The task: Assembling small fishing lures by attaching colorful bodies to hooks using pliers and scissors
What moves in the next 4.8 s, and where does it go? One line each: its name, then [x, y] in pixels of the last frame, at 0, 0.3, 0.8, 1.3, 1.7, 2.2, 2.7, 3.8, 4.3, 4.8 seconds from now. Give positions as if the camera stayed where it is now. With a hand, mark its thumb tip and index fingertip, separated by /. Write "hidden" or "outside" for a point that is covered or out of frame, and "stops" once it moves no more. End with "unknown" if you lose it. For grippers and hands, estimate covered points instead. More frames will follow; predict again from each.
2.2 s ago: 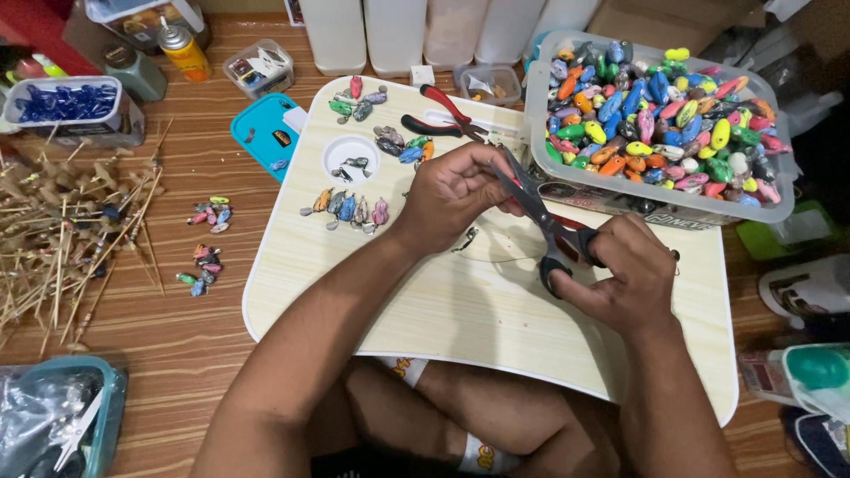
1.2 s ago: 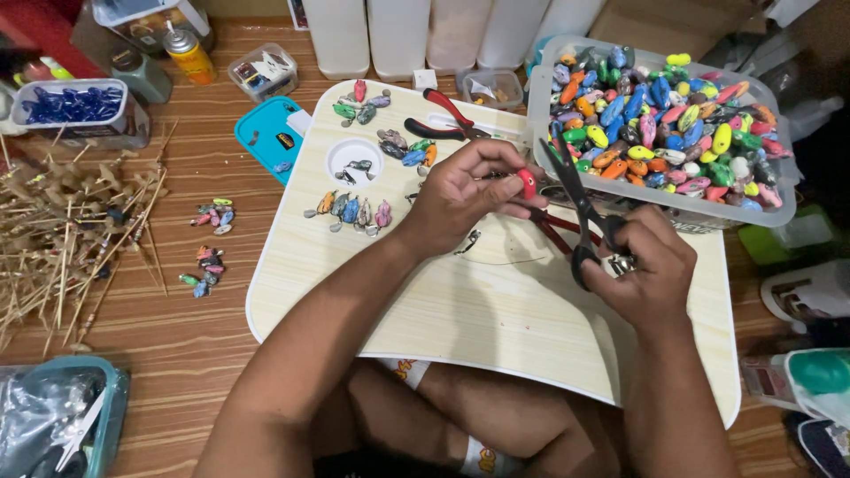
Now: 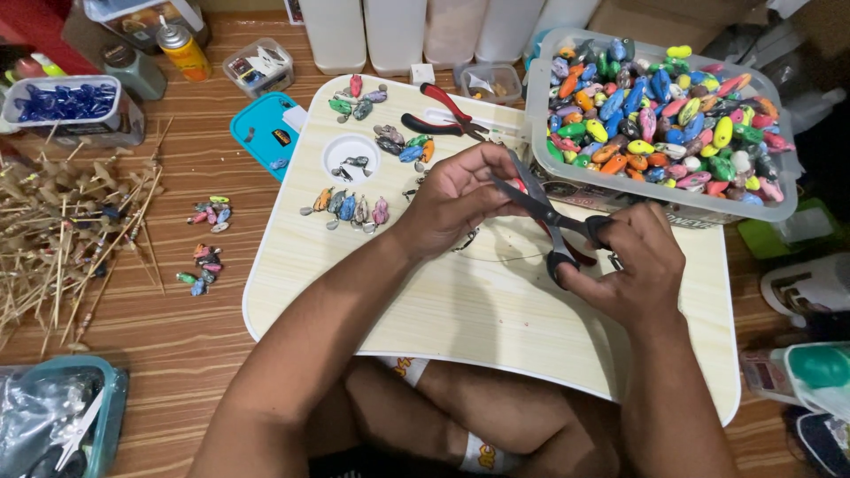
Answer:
black-handled scissors: [551, 218] [551, 214] [551, 214] [552, 214] [582, 200] [638, 133] [620, 135] stops
red-handled long-nose pliers: [574, 250] [574, 250] [574, 250] [574, 250] [574, 250] [574, 250] [574, 250] [574, 250] [574, 250] [561, 225]
red lure body: [519, 186] [519, 183] [518, 181] [519, 183] [520, 180] [505, 155] hidden [504, 187] hidden hidden
metal hook with spinner blade: [469, 239] [469, 239] [469, 239] [469, 239] [469, 239] [469, 239] [467, 238] [539, 191] [550, 191] [541, 192]
left hand: [502, 188]/[515, 168] [504, 188]/[515, 167] [501, 187]/[514, 170] [504, 186]/[515, 170] [507, 181]/[517, 163] [510, 170]/[514, 141] [484, 227]/[466, 219] [525, 199]/[530, 193] [523, 177]/[526, 163] [520, 202]/[541, 168]
right hand: [557, 257]/[594, 251] [556, 255]/[595, 249] [557, 251]/[595, 249] [557, 249]/[595, 251] [584, 241]/[608, 232] [642, 183]/[672, 176] [645, 173]/[680, 159] [531, 215]/[536, 195] [551, 205]/[545, 196] [552, 207]/[554, 194]

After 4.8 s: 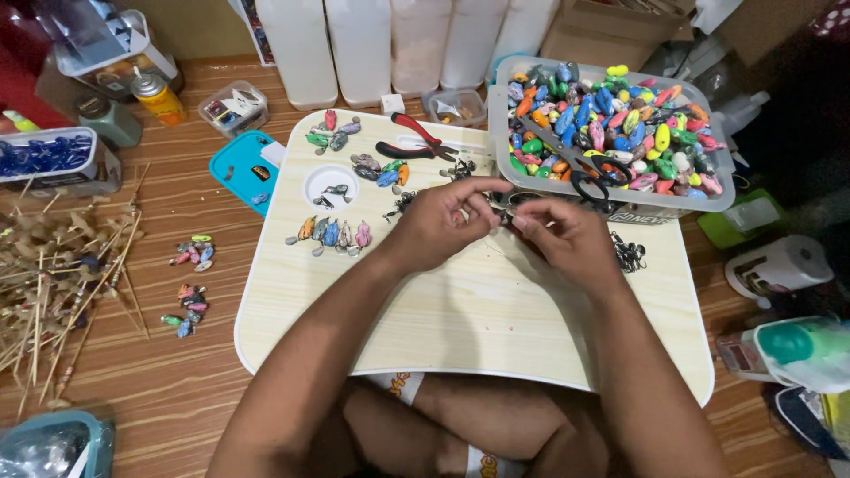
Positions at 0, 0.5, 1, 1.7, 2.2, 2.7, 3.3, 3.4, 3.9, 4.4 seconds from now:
red-handled long-nose pliers: [516, 230] [522, 231] [571, 246] [571, 250] [571, 253] [583, 214] [570, 218] [569, 218] [567, 223] [563, 237]
red lure body: hidden hidden hidden [465, 236] hidden hidden hidden hidden hidden [448, 216]
metal hook with spinner blade: [507, 214] [498, 213] [512, 220] [515, 227] [515, 228] [520, 221] [524, 224] [525, 225] [500, 228] [497, 224]
left hand: [489, 225]/[504, 192] [493, 225]/[507, 196] [507, 239]/[526, 210] [508, 242]/[530, 218] [508, 241]/[530, 225] [503, 236]/[510, 221] [504, 223]/[508, 230] [511, 220]/[516, 224] [499, 209]/[498, 214] [497, 210]/[492, 216]
right hand: [520, 226]/[520, 214] [534, 256]/[545, 242] [580, 271]/[573, 256] [578, 272]/[573, 261] [574, 276]/[569, 265] [566, 234]/[562, 222] [538, 226]/[541, 227] [534, 225]/[537, 228] [579, 245]/[574, 218] [586, 255]/[579, 224]

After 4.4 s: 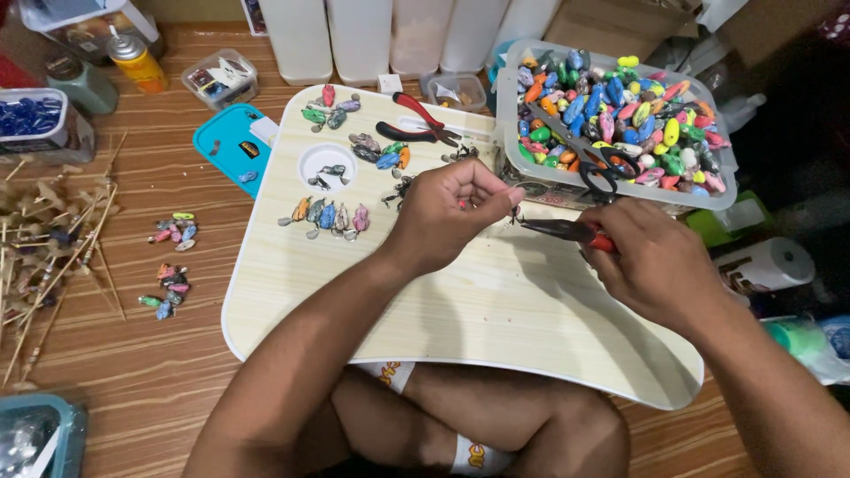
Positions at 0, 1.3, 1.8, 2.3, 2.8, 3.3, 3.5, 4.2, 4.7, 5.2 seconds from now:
red-handled long-nose pliers: [580, 232] [578, 226] [583, 233] [586, 236] [580, 235] [580, 237] [579, 238] [571, 224] [590, 209] [606, 184]
metal hook with spinner blade: [514, 215] [500, 229] [512, 210] [517, 228] [513, 230] [510, 232] [510, 233] [504, 207] [520, 198] [542, 206]
left hand: [515, 201]/[507, 207] [513, 205]/[506, 209] [506, 191]/[506, 198] [513, 205]/[507, 208] [514, 211]/[510, 214] [517, 213]/[514, 216] [517, 214]/[515, 219] [502, 183]/[500, 188] [508, 187]/[504, 188] [525, 210]/[525, 200]
right hand: [596, 251]/[591, 220] [597, 216]/[600, 207] [586, 243]/[590, 227] [586, 249]/[584, 231] [586, 246]/[581, 229] [587, 242]/[593, 231] [582, 238]/[584, 222] [557, 240]/[557, 226] [535, 207]/[530, 202] [557, 197]/[550, 200]

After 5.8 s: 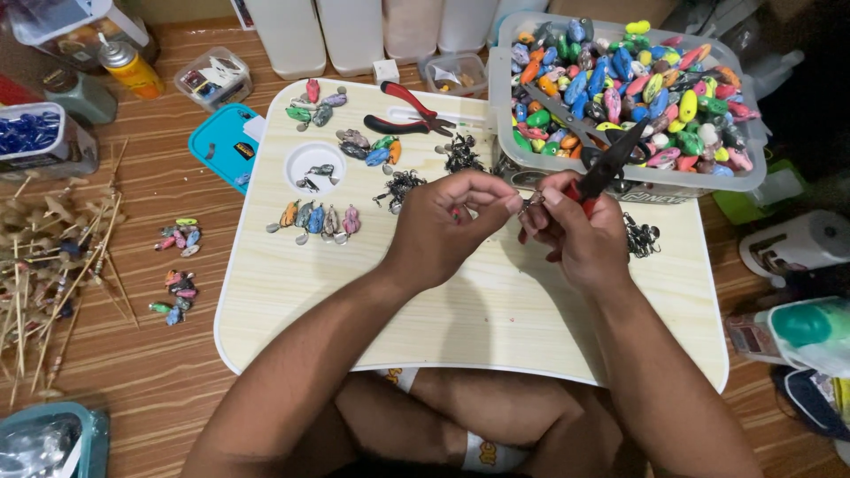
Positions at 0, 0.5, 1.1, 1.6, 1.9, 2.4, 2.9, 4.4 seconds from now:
red-handled long-nose pliers: [594, 182] [555, 239] [565, 215] [498, 238] [492, 246] [487, 259] stops
red lure body: hidden hidden hidden hidden hidden hidden [443, 190] [474, 165]
metal hook with spinner blade: [530, 202] [503, 214] [480, 207] [484, 205] [481, 206] [511, 208] hidden hidden
left hand: [510, 207]/[511, 195] [499, 190]/[504, 196] [483, 183]/[481, 198] [483, 182]/[481, 187] [486, 188]/[482, 179] [504, 217]/[508, 207] [450, 198]/[469, 164] [476, 174]/[474, 145]
right hand: [550, 189]/[543, 193] [519, 212]/[519, 210] [573, 233]/[567, 212] [517, 255]/[519, 231] [504, 263]/[500, 233] [506, 175]/[488, 179] [537, 187]/[519, 175] [530, 182]/[518, 163]

